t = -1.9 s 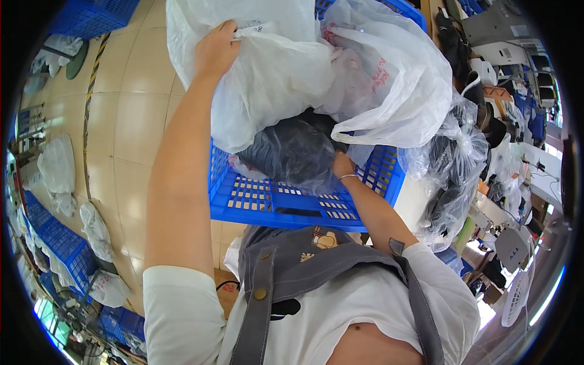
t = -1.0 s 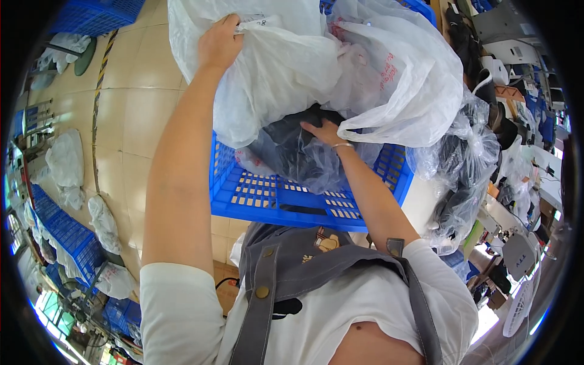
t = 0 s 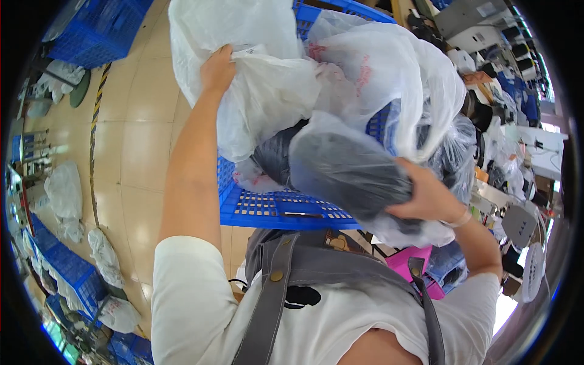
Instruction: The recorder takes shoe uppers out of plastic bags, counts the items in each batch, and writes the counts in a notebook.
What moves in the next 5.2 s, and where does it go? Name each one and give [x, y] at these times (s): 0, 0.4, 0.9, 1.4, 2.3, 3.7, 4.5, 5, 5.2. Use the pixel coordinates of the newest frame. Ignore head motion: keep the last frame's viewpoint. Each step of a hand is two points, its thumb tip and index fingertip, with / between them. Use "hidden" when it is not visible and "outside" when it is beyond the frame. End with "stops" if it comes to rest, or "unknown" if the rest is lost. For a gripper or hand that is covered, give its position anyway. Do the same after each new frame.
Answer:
white plastic bag with label: [251, 78] [246, 54] [239, 57] [237, 61] [246, 84] [246, 88] [249, 85] [243, 74] [245, 72]
clear bag of black shoe uppers: [351, 173] [471, 244] [483, 184] [429, 162] [434, 169] stops
clear bag of black shoe uppers: [274, 155] [274, 155] [274, 155] [274, 155] [292, 165] [292, 162] [288, 166] [289, 161] [311, 163]
left hand: [231, 62]/[229, 50] [223, 63]/[221, 53] [221, 62]/[218, 55] [221, 62]/[219, 55] [227, 62]/[225, 55] stops
right hand: [392, 210]/[392, 161] [462, 271]/[468, 253] [473, 227]/[472, 221] [443, 192]/[440, 187] [318, 172]/[325, 150] [290, 160]/[314, 142] [270, 162]/[293, 146] [301, 154]/[308, 140] [326, 154]/[327, 143]

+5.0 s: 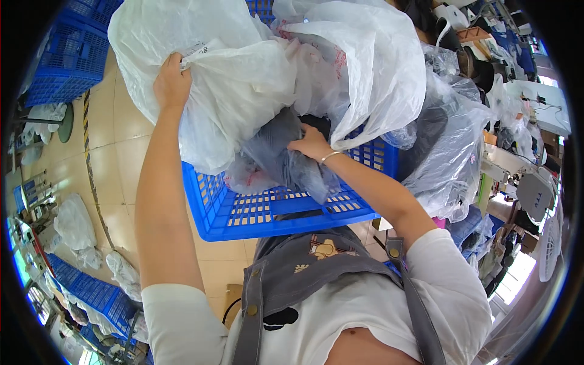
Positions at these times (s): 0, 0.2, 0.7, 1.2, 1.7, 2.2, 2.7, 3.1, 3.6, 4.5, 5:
white plastic bag with label: [208, 73] [211, 70] [218, 62] [209, 49] [207, 50] [204, 67] [215, 89] [214, 88] [217, 77] [240, 96] [249, 109]
clear bag of black shoe uppers: [283, 151] [304, 153] [473, 147] [540, 210] [464, 153] [473, 144] stops
clear plastic bag for shoe uppers: hidden hidden [309, 147] [309, 147] [309, 147] [309, 147] [311, 149] [300, 153] [314, 156] [451, 268] [435, 298]
stack of black shoe uppers: hidden hidden [309, 147] [309, 147] [309, 147] [309, 147] [311, 149] [300, 153] [312, 152] [451, 268] [435, 298]
left hand: [185, 66]/[181, 58] [188, 65]/[184, 57] [192, 61]/[190, 49] [190, 64]/[186, 54] [184, 65]/[181, 57] [186, 68]/[181, 56] [185, 71]/[182, 63] [190, 67]/[187, 59] [194, 63]/[192, 52] [265, 172]/[262, 164] [308, 183]/[295, 171]
right hand: [290, 145]/[298, 127] [315, 144]/[316, 130] [477, 258]/[482, 233] [510, 257]/[512, 248] [473, 179]/[476, 174] [367, 182]/[364, 170] [327, 143]/[332, 127] [301, 148]/[309, 133] [325, 156]/[331, 140] [460, 303]/[470, 283] [440, 317]/[444, 306]

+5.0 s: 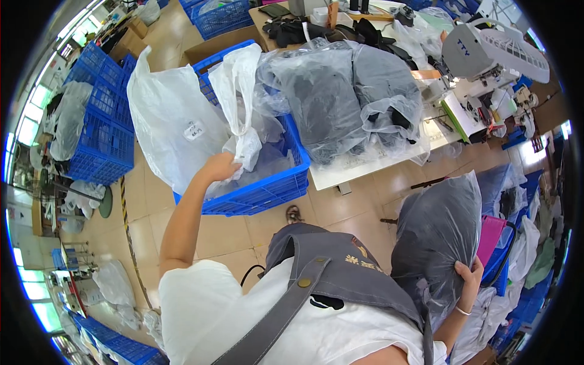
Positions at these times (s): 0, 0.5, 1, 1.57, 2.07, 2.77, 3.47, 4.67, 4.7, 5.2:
white plastic bag with label: [182, 128] [197, 130] [200, 134] stops
clear plastic bag for shoe uppers: [436, 242] [430, 174] [384, 56] [385, 92] [363, 94] [347, 95] [368, 93] [448, 175] [448, 175] [460, 173]
stack of black shoe uppers: [436, 242] [430, 177] [387, 56] [376, 93] [354, 95] [336, 95] [352, 97] [429, 176] [429, 177] [439, 174]
pink folding chair: [490, 239] [490, 239] [490, 239] [490, 239] [458, 227] [451, 227] hidden hidden hidden hidden
left hand: [238, 169]/[231, 166] [254, 165]/[250, 157] [280, 146]/[286, 144] [335, 133]/[334, 128] [340, 69]/[327, 76] [342, 62]/[329, 74] [343, 72]/[337, 80] [456, 210]/[436, 201] [456, 210]/[437, 200] [463, 210]/[449, 198]
right hand: [460, 264]/[462, 249] [464, 207]/[466, 188] [427, 54]/[420, 58] [425, 139]/[426, 124] [483, 263]/[478, 267] [464, 270]/[469, 273] [408, 91]/[397, 82] [473, 186]/[463, 162] [473, 186]/[464, 160] [482, 180]/[473, 160]

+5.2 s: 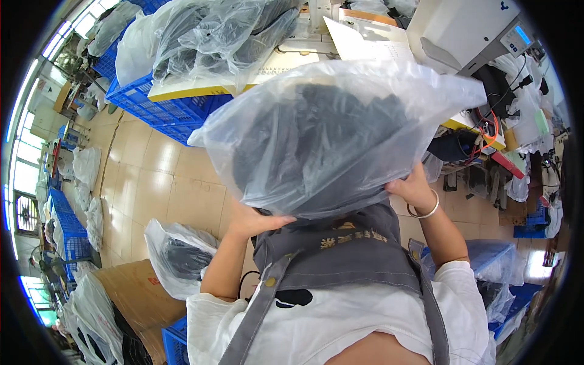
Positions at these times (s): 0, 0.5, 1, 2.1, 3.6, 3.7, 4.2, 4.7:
clear plastic bag for shoe uppers: [319, 141] [316, 126] [276, 109] [263, 131] [248, 115] [231, 117] [260, 105] [260, 105]
stack of black shoe uppers: [315, 151] [321, 154] [309, 145] [295, 149] [291, 170] [290, 167] [301, 170] [315, 146]
left hand: [288, 218]/[271, 177] [302, 183]/[280, 116] [239, 93]/[241, 91] [236, 147]/[241, 141] [248, 100]/[242, 91] [260, 105]/[258, 105] [295, 152]/[294, 143] [280, 156]/[262, 146]
right hand: [381, 188]/[381, 138] [369, 91]/[349, 95] [206, 13]/[222, 26] [310, 138]/[308, 109] [320, 176]/[326, 126] [326, 196]/[327, 143] [353, 200]/[349, 149] [342, 154]/[346, 115]

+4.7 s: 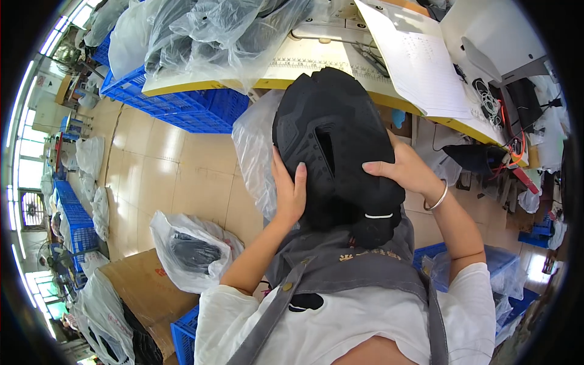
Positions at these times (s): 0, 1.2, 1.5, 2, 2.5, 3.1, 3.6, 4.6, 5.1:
stack of black shoe uppers: [336, 155] [318, 153] [320, 153] [311, 161] [306, 162] [303, 163] [304, 162] [310, 161] [309, 163]
left hand: [295, 166]/[274, 151] [305, 189]/[308, 158] [306, 193]/[310, 167] [303, 207]/[305, 184] [282, 212]/[298, 181] [233, 196]/[270, 157] [242, 187]/[287, 154] [257, 186]/[287, 162] [271, 173]/[295, 161]
right hand: [367, 171]/[373, 121] [358, 191]/[366, 145] [323, 227]/[322, 172] [324, 223]/[332, 164] [322, 236]/[320, 172] [326, 225]/[328, 167] [353, 200]/[340, 167] [352, 190]/[352, 174] [340, 201]/[346, 189]

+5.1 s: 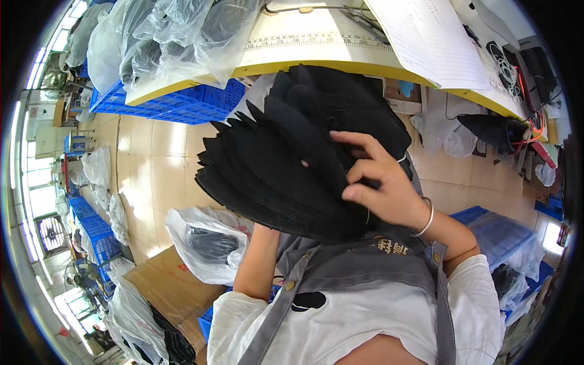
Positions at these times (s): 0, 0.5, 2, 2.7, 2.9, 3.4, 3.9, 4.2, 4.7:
left hand: [267, 169]/[292, 151] [267, 165]/[305, 148] [252, 190]/[297, 159] [260, 191]/[287, 159] [266, 191]/[290, 155] [261, 188]/[305, 149] [257, 197]/[283, 163] unknown
right hand: [343, 200]/[349, 185] [365, 165]/[361, 149] [358, 173]/[341, 146] [355, 165]/[340, 142] [354, 173]/[333, 154] [359, 160]/[334, 142] [351, 170]/[332, 149] [351, 174]/[332, 155] [346, 173]/[334, 146]

